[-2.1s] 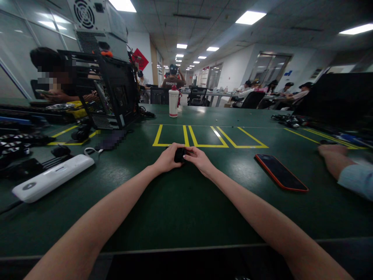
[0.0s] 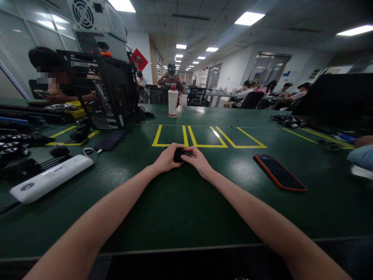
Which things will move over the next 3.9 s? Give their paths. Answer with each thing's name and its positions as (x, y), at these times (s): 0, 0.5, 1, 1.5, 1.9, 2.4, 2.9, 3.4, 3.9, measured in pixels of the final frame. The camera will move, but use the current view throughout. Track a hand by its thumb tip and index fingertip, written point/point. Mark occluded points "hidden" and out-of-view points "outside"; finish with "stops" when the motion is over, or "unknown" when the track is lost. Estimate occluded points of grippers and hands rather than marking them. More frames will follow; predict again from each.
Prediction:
black computer mouse: (179, 155) (179, 155) (179, 155) (179, 155) (178, 155) (179, 155) (180, 155) (178, 154) (172, 151)
left hand: (182, 163)/(184, 146) (181, 163)/(184, 147) (182, 163)/(184, 147) (182, 163)/(184, 147) (182, 163)/(184, 147) (181, 163)/(184, 147) (182, 163)/(184, 146) (182, 162)/(182, 145) (177, 156)/(173, 144)

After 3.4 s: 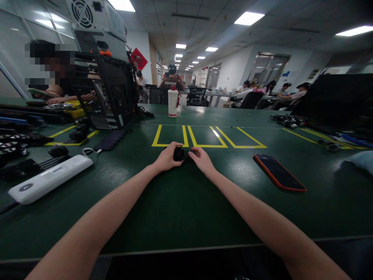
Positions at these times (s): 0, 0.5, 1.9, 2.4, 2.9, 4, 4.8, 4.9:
black computer mouse: (178, 154) (172, 151) (95, 247) hidden hidden (180, 153) stops
left hand: (182, 162)/(182, 145) (177, 156)/(173, 144) (114, 256)/(122, 233) unknown
right hand: (190, 153)/(190, 149) (189, 160)/(189, 154) outside/(137, 222) (240, 190)/(238, 177) (232, 188)/(226, 178) (186, 154)/(184, 149) stops

